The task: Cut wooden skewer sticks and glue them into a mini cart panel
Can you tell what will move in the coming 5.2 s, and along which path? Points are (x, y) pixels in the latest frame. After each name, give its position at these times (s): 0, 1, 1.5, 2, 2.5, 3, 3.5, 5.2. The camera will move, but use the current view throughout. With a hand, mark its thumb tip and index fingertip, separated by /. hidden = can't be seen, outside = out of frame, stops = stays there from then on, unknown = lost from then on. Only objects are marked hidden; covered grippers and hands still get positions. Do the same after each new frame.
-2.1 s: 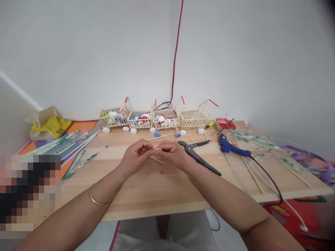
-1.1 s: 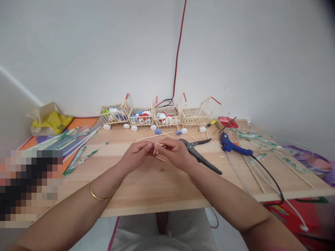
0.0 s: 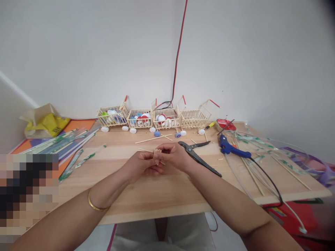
bunch of short wooden sticks: (157, 154) (154, 152) (154, 154) (152, 152) (155, 153) (158, 153) (162, 152) (174, 147)
left hand: (161, 161)/(162, 162) (159, 158)/(163, 158) (159, 159)/(163, 159) (160, 156)/(164, 154) (161, 157)/(164, 161) (162, 161)/(165, 163) (162, 164)/(161, 147) (146, 154)/(148, 155)
right hand: (154, 155)/(155, 155) (152, 166)/(149, 149) (152, 169)/(148, 149) (154, 165)/(152, 146) (156, 154)/(154, 152) (155, 154)/(154, 156) (160, 147)/(159, 152) (165, 148)/(176, 152)

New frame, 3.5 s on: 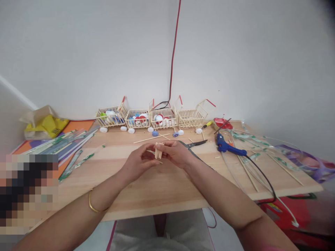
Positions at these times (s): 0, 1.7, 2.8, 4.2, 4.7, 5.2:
bunch of short wooden sticks: (159, 151) (170, 146) (149, 160) stops
wooden stick piece: (165, 137) (165, 137) (165, 137) (162, 136) (142, 147) (145, 149)
short wooden stick: hidden hidden (161, 160) (161, 160) (159, 155) (157, 149)
left hand: (160, 163)/(159, 146) (144, 154)/(146, 154) (130, 141)/(133, 142) (140, 142)/(143, 142) (145, 146)/(146, 150) (148, 150)/(148, 151)
right hand: (157, 147)/(156, 151) (163, 147)/(173, 151) (170, 134)/(170, 137) (165, 138)/(166, 140) (155, 156)/(154, 153) (168, 159)/(167, 155)

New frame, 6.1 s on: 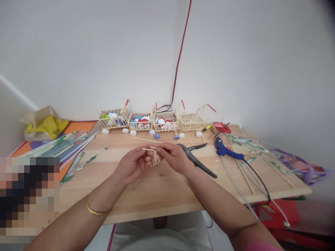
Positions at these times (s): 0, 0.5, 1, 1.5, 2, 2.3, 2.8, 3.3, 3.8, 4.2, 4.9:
black cutting pliers: (194, 158) (194, 158) (194, 158) (194, 158) (194, 158) (194, 158) (194, 158) (194, 158) (194, 158) (195, 168) (173, 186)
wooden stick piece: (149, 149) (146, 149) (147, 152) (147, 151) (148, 151) (147, 151) (147, 150) (146, 148) (146, 151) (147, 152) (155, 164)
short wooden stick: (153, 149) (149, 153) (150, 156) (149, 156) (150, 157) (150, 155) (150, 155) (148, 152) (148, 154) (149, 156) (155, 166)
left hand: (149, 150)/(154, 147) (148, 148)/(149, 151) (150, 150)/(150, 152) (151, 151)/(150, 154) (150, 151)/(150, 154) (150, 150)/(149, 153) (151, 151)/(150, 155) (150, 150)/(152, 149) (149, 149)/(150, 149) (150, 151)/(151, 152) (159, 164)/(161, 167)
right hand: (158, 150)/(152, 148) (153, 157)/(152, 155) (152, 161)/(151, 157) (152, 161)/(151, 157) (152, 161)/(151, 158) (152, 162)/(151, 156) (151, 157)/(149, 162) (149, 159)/(149, 164) (200, 173)/(191, 144) (204, 172)/(194, 148) (185, 172)/(179, 157)

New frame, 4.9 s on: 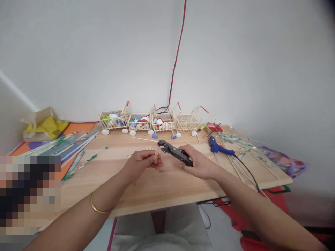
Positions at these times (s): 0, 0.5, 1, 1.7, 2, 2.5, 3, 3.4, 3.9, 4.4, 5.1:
black cutting pliers: (175, 153) (172, 157) (172, 160) (170, 159) (169, 158) (170, 159) (170, 164) (174, 169) (185, 157) (195, 154) (195, 153)
wooden stick piece: (156, 157) (159, 157) (159, 159) (160, 157) (159, 156) (162, 158) (161, 161) (167, 164) (175, 164) (161, 154) (157, 144)
short wooden stick: (155, 160) hidden hidden hidden hidden hidden hidden hidden hidden (161, 157) (158, 146)
left hand: (159, 157)/(161, 161) (161, 161)/(164, 164) (159, 162)/(163, 168) (159, 162)/(163, 165) (160, 161)/(161, 164) (162, 163)/(162, 166) (164, 166)/(163, 169) (169, 170)/(167, 175) (180, 165)/(176, 168) (166, 153)/(163, 152) (161, 142)/(161, 144)
right hand: (182, 166)/(177, 153) (181, 167)/(176, 155) (182, 167)/(177, 158) (176, 167)/(180, 161) (174, 166)/(179, 161) (176, 166)/(180, 161) (177, 173)/(180, 168) (182, 178)/(185, 172) (190, 167)/(195, 164) (195, 165)/(202, 152) (211, 167)/(207, 168)

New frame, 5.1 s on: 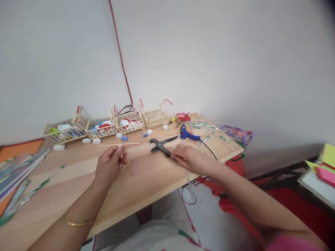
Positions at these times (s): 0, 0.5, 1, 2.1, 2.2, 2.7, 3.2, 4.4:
wooden stick piece: (120, 151) (126, 152) (127, 153) (128, 152) (129, 151) (128, 151) (130, 153) hidden
short wooden stick: (121, 153) (127, 154) (128, 155) (130, 154) (131, 154) (130, 154) (131, 157) (142, 160)
wooden stick piece: hidden hidden hidden (126, 149) (127, 148) (129, 149) (129, 150) (142, 155)
left hand: (124, 148)/(126, 149) (130, 152)/(129, 151) (131, 152)/(131, 153) (133, 154)/(132, 158) (133, 155)/(133, 159) (133, 155)/(131, 159) (134, 156)/(132, 160) (125, 158)/(121, 154)
right hand: (176, 160)/(173, 162) (172, 135)/(173, 136) unknown

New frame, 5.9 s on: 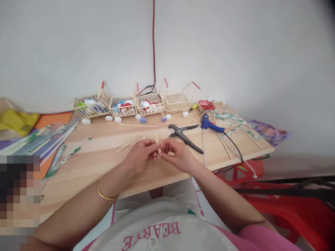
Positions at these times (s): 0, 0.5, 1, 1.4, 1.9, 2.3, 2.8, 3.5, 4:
black cutting pliers: (184, 137) (184, 137) (184, 137) (184, 137) (184, 137) (184, 137) (184, 136) (182, 139) (168, 151)
short wooden stick: (159, 148) (160, 148) (161, 145) (161, 149) (158, 148) (159, 149) (155, 143) (153, 138) hidden
left hand: (163, 145)/(158, 150) (163, 146)/(159, 151) (164, 147)/(164, 153) (163, 146)/(164, 149) (159, 142)/(161, 144) (160, 144)/(162, 145) (156, 139)/(158, 142) (154, 140)/(157, 141) (151, 146)/(159, 141)
right hand: (161, 154)/(162, 151) (161, 157)/(162, 152) (162, 153)/(167, 152) (161, 153)/(165, 152) (170, 152)/(170, 147) (162, 154)/(161, 149) (182, 149)/(181, 125) (190, 156)/(183, 137) (176, 166)/(172, 148)

